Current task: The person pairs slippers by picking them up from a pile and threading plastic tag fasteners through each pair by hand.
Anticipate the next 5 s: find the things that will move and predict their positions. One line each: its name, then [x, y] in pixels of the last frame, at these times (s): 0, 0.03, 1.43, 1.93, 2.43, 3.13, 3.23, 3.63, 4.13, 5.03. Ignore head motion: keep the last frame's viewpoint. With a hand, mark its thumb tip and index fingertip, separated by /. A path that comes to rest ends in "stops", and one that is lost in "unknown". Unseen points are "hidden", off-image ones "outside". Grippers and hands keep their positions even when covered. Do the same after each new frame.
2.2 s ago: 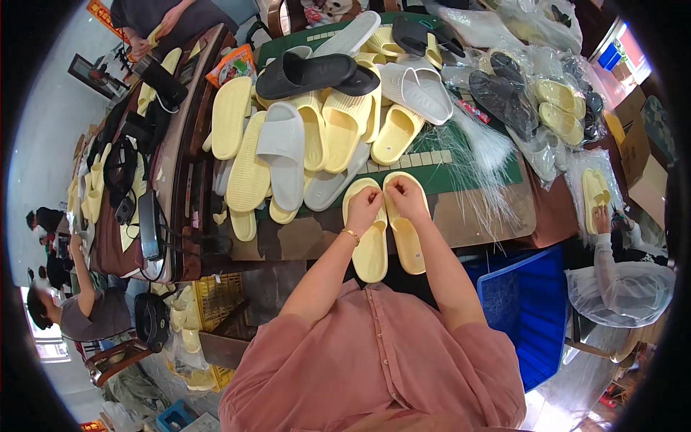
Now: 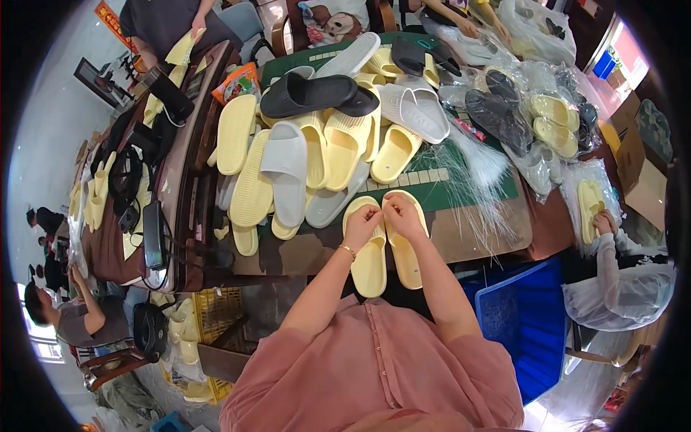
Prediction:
right hand: [387, 207]/[388, 208] [387, 207]/[388, 208] [393, 202]/[392, 200] [399, 200]/[396, 198] [397, 201]/[397, 203] [396, 200]/[397, 201] [397, 200]/[397, 201] [396, 201]/[396, 201] [395, 204]/[395, 199] [387, 207]/[387, 205]

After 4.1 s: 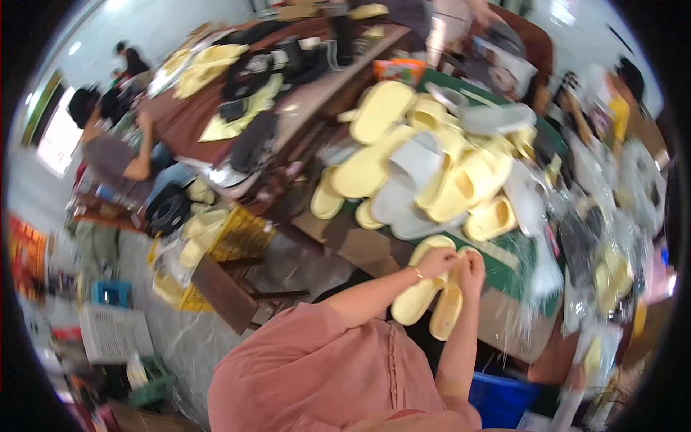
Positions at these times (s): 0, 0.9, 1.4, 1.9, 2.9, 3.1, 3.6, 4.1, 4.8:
pale yellow slipper: [422, 281] [422, 281] [422, 281] [422, 281] [425, 272] [427, 274] [428, 97] [416, 120] [416, 120]
pale yellow slipper: [453, 295] [453, 295] [453, 295] [453, 295] [454, 288] [452, 298] [446, 141] [444, 153] [444, 153]
pale yellow slipper: hidden [589, 310] [589, 310] [589, 310] [589, 310] [569, 311] [563, 311] [556, 283] [421, 262]
pale yellow slipper: hidden [552, 333] [552, 333] [552, 333] [552, 333] [551, 330] [548, 333] [550, 310] [481, 323]
left hand: [456, 261]/[454, 260] [450, 260]/[449, 260] [450, 260]/[449, 260] [450, 259]/[449, 260] [448, 282]/[436, 280] [446, 283]/[435, 283] [435, 133]/[430, 106] [457, 267]/[461, 251] [402, 230]/[407, 230]
right hand: [465, 260]/[467, 256] [459, 258]/[459, 256] [457, 258]/[458, 258] [458, 257]/[458, 258] [542, 324]/[550, 322] [543, 346]/[554, 348] [543, 346]/[552, 348] [555, 334]/[559, 329] [516, 322]/[518, 314]

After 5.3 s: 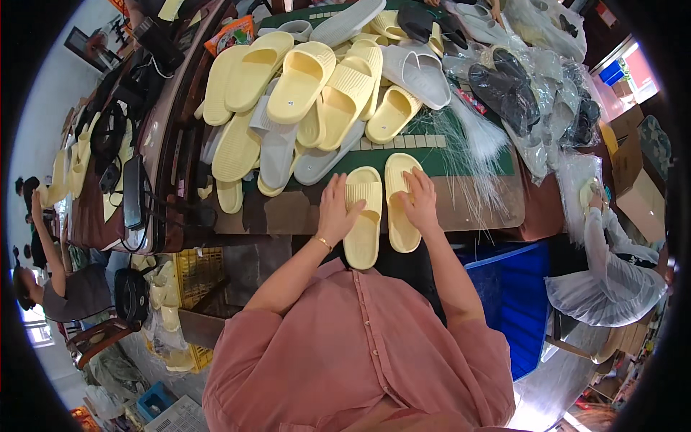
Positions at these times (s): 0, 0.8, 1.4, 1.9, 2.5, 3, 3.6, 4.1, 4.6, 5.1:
pale yellow slipper: [363, 217] [353, 203] [347, 208] stops
thin clear plastic tag fastener: hidden hidden hidden [432, 151] [430, 175] [414, 201] [386, 206] [312, 194] [313, 199] [355, 248]
left hand: [360, 202]/[341, 176] [391, 224]/[394, 198] [386, 219]/[394, 198] [386, 219]/[395, 198] [386, 217]/[396, 196] [410, 209]/[409, 197] [399, 203]/[399, 203] [323, 200]/[329, 202] [324, 206]/[330, 208] [356, 238]/[357, 246]
right hand: [401, 194]/[407, 173] [404, 181]/[405, 169] [425, 162]/[425, 158] [428, 164]/[428, 160] [432, 173]/[429, 177] [419, 195]/[417, 198] [432, 182]/[432, 169] [454, 172]/[454, 163] [391, 240]/[391, 240] [375, 276]/[378, 276]

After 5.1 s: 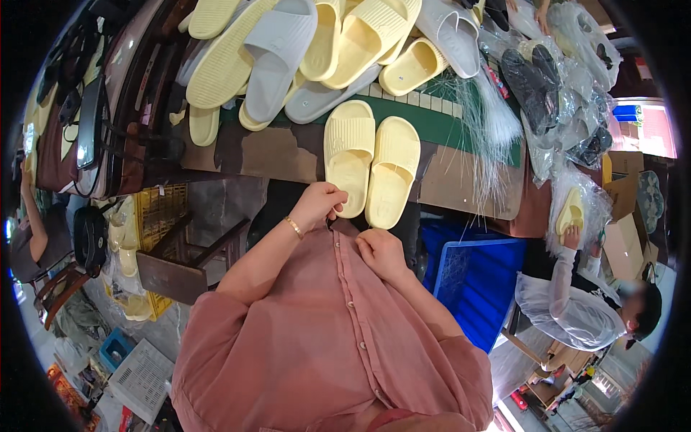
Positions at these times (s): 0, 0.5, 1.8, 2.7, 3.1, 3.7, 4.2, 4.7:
thin clear plastic tag fastener: [341, 205] [341, 176] [351, 111] [363, 123] stops
left hand: [345, 194]/[344, 203] [343, 172]/[340, 181] [339, 107]/[338, 109] [364, 126]/[359, 128] stops
right hand: [360, 241]/[362, 242] [360, 230]/[364, 236] [382, 177]/[385, 177] [392, 175]/[392, 167] [400, 177]/[398, 167] [395, 188]/[401, 197] [388, 169]/[392, 180] [384, 165]/[388, 172]

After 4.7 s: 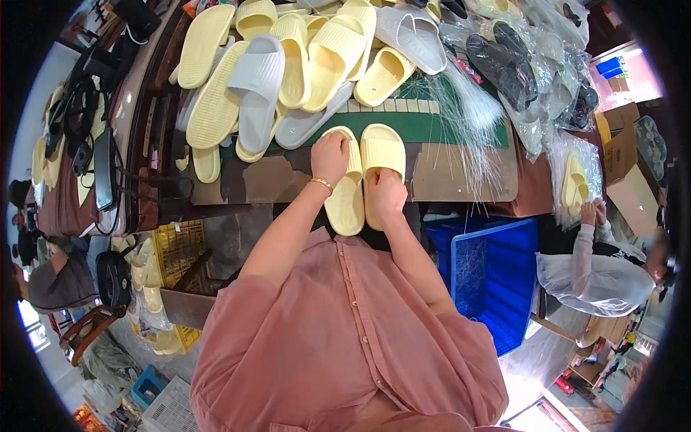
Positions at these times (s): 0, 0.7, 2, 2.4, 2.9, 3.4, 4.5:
thin clear plastic tag fastener: [348, 138] [347, 140] [346, 138] [358, 128] [382, 133] [381, 132] [360, 133]
left hand: [347, 141]/[343, 142] [348, 140]/[343, 143] [344, 139]/[340, 140] [356, 130]/[351, 130] [383, 132]/[379, 130] [381, 127]/[379, 127] [356, 133]/[355, 134]
right hand: [375, 173]/[381, 179] [389, 198]/[391, 190] [371, 199]/[375, 202] [377, 184]/[380, 186] [374, 179]/[377, 178] [381, 182]/[380, 176] [370, 137]/[369, 133]

